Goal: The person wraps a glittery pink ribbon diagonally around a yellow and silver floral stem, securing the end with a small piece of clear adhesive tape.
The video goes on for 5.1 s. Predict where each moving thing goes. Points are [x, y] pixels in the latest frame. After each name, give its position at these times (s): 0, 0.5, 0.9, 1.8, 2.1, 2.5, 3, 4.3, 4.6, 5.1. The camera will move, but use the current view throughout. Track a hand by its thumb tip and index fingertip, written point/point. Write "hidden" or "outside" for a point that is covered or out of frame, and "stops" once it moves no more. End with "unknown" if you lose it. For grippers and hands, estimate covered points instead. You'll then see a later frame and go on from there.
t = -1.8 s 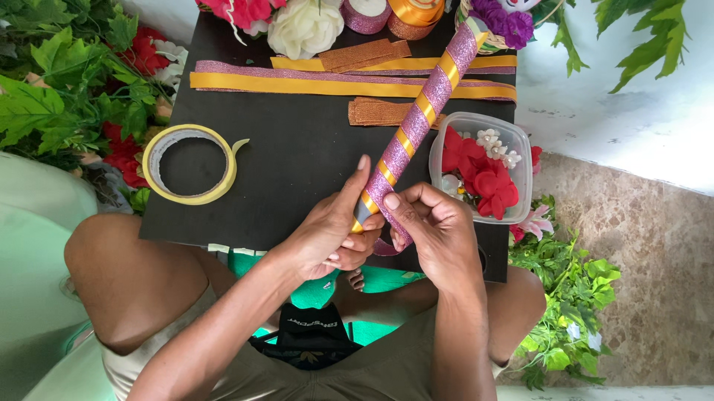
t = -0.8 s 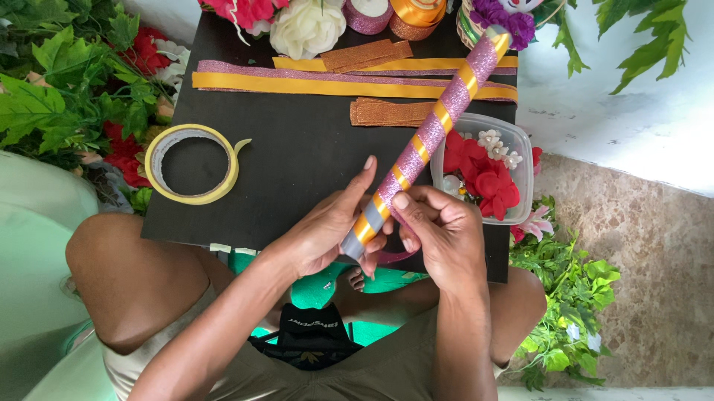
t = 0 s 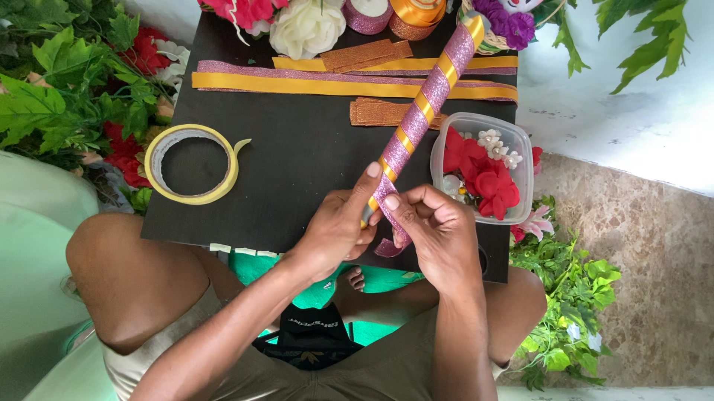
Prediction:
tube wrapped in pink glitter and yellow ribbon: [417, 123] [419, 124] [422, 131] [343, 176] [328, 158] [291, 129] [300, 135] [309, 163] stops
left hand: [377, 164]/[376, 221] [374, 159]/[376, 223] [377, 163]/[378, 229] [362, 250]/[366, 224] [361, 213]/[358, 194] [351, 183]/[340, 164] [368, 186]/[357, 171] [369, 181]/[367, 177] [370, 168]/[368, 178] [368, 184]/[354, 178]
right hand: [388, 201]/[386, 209] [388, 198]/[387, 214] [388, 203]/[382, 214] [363, 257]/[360, 251] [370, 210]/[369, 208] [397, 206]/[352, 235] [389, 205]/[394, 194] [385, 192]/[388, 182] [386, 195]/[391, 187] [387, 196]/[389, 197]

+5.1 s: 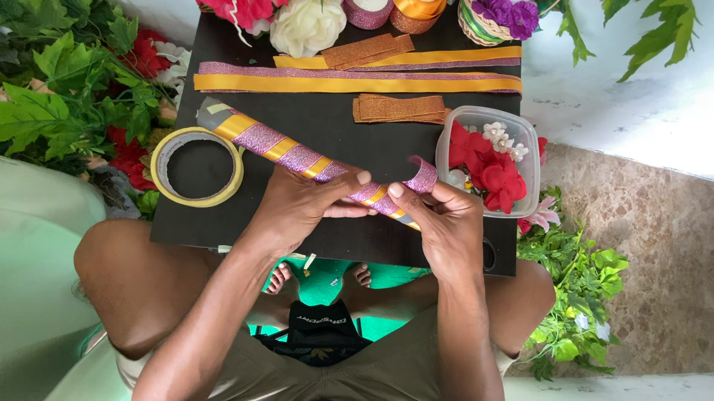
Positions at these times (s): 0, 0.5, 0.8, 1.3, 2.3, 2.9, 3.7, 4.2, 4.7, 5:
left hand: [373, 182]/[359, 176] [377, 189]/[375, 179] [379, 189]/[372, 181] [377, 192]/[373, 182] [383, 202]/[378, 190] [380, 203]/[376, 190] [382, 197]/[366, 188] [384, 204]/[376, 195] [388, 214]/[383, 194] [380, 218]/[374, 191]
right hand: [393, 193]/[395, 194] [391, 200]/[391, 197] [389, 200]/[390, 193] [388, 198]/[392, 202] [387, 195]/[391, 201] [387, 192]/[393, 195] [398, 194]/[399, 190] [395, 198]/[399, 205] [400, 198]/[408, 206] [408, 195]/[406, 214]

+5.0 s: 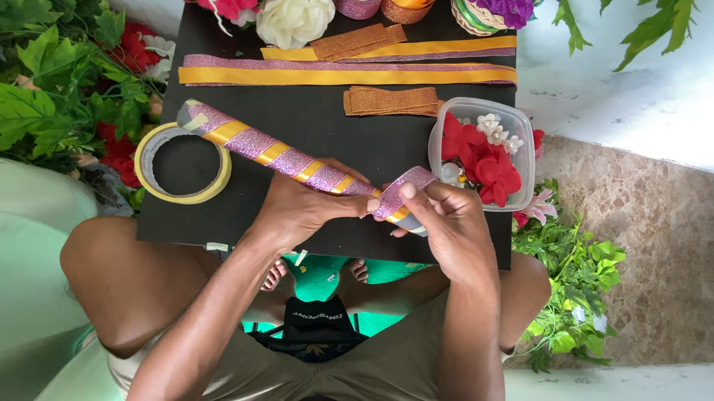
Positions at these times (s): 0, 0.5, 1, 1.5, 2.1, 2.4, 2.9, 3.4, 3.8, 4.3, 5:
left hand: [372, 213]/[366, 186] [375, 217]/[371, 182] [379, 193]/[372, 186] [379, 201]/[375, 189] [385, 188]/[379, 185] [380, 194]/[376, 184] [384, 177]/[364, 173] [378, 184]/[364, 177] [378, 182]/[361, 176] [375, 191]/[367, 178] [380, 198]/[378, 174]
right hand: [399, 189]/[398, 208] [386, 199]/[388, 199] [379, 198]/[386, 199] [392, 195]/[393, 191] [390, 190]/[396, 193] [387, 190]/[392, 197] [394, 185]/[399, 181] [390, 189]/[394, 193] [388, 186]/[387, 181] [390, 190]/[394, 190] [391, 188]/[392, 181]

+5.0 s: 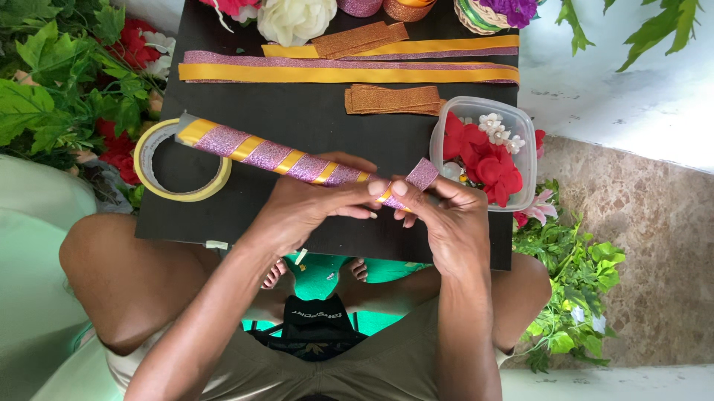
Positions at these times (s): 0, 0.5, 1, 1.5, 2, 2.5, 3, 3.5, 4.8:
tube wrapped in pink glitter and yellow ribbon: [301, 167] [298, 168] [296, 169] [297, 168] [294, 170] [300, 169] [292, 171] [282, 171] [286, 149]
left hand: [381, 197]/[380, 173] [379, 209]/[376, 181] [377, 214]/[372, 181] [380, 173]/[380, 175] [379, 193]/[375, 183] [383, 178]/[377, 175] [380, 196]/[376, 174] [373, 206]/[374, 179] [387, 247]/[349, 220]
right hand: [393, 187]/[394, 180] [400, 187]/[395, 188] [395, 189]/[399, 190] [401, 188]/[404, 189] [396, 185]/[399, 186] [397, 186]/[404, 180] [394, 188]/[397, 183] [395, 190]/[398, 189] [394, 197]/[386, 193]

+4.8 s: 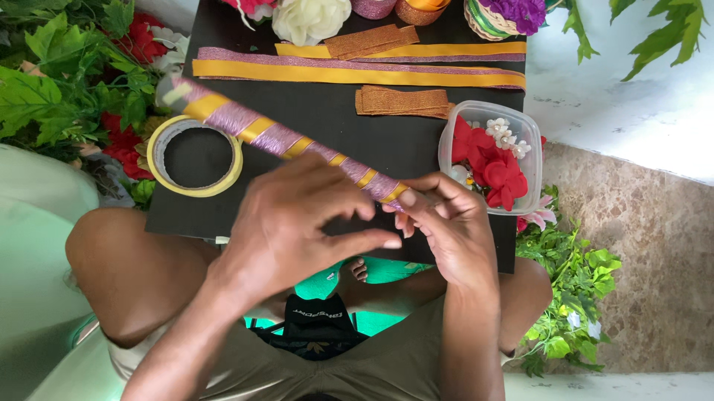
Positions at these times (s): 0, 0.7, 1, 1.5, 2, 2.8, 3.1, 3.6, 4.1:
tube wrapped in pink glitter and yellow ribbon: [299, 147] [273, 205] [269, 212] [274, 202] [237, 188] [239, 191] [239, 194] [251, 201] [250, 201]
small piece of tape: [309, 255] [309, 255] [309, 255] [309, 255] [309, 255] [311, 255] [318, 260] [360, 195] [358, 192]
left hand: [399, 246]/[362, 219] [360, 232]/[360, 205] [367, 237]/[368, 210] [366, 223]/[371, 197] [324, 183]/[325, 169] [325, 190]/[327, 185] [326, 192]/[328, 191] [335, 199]/[316, 217] [336, 201]/[309, 217]
right hand: [404, 198]/[396, 194] [371, 225]/[370, 209] [379, 233]/[380, 213] [392, 216]/[389, 183] [324, 264]/[324, 264] [322, 251]/[323, 263] [329, 261]/[330, 264] [371, 194]/[375, 198] [367, 192]/[374, 194]

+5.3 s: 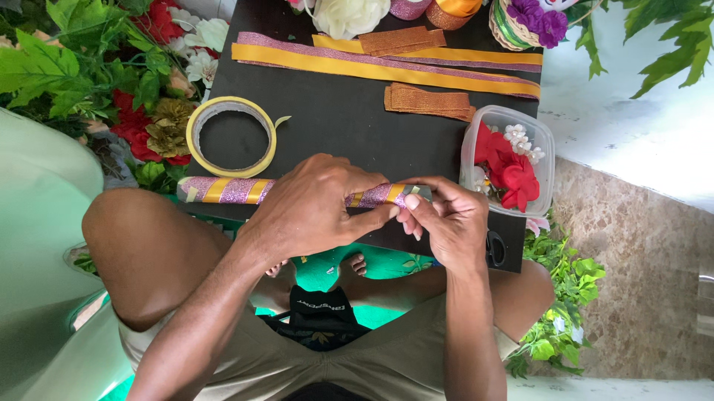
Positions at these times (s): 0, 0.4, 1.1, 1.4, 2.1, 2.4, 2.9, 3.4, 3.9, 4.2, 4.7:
tube wrapped in pink glitter and yellow ribbon: [303, 193] [299, 192] [309, 201] [343, 230] [336, 207] [330, 200] [334, 203] [344, 200] [326, 205] [324, 209] [320, 210]
orange glitter ribbon strip: [428, 101] [428, 101] [428, 101] [428, 101] [428, 101] [407, 94] [415, 97] [449, 144] [430, 187] [427, 193] [429, 198]
left hand: [391, 209]/[386, 197] [391, 205]/[373, 203] [403, 206]/[382, 207] [414, 240]/[402, 190] [368, 117]/[389, 162] [360, 111]/[376, 155] [369, 114]/[383, 158] [393, 149]/[389, 190] [403, 159]/[388, 203] [400, 161]/[387, 208] [417, 186]/[385, 205]
right hand: [406, 197]/[401, 186] [408, 196]/[394, 189] [416, 194]/[402, 180] [443, 218]/[430, 202] [418, 104]/[411, 80] [410, 103]/[405, 88] [415, 94]/[406, 91] [450, 142]/[466, 115] [421, 181]/[434, 164] [418, 186]/[435, 161] [421, 189]/[434, 174]

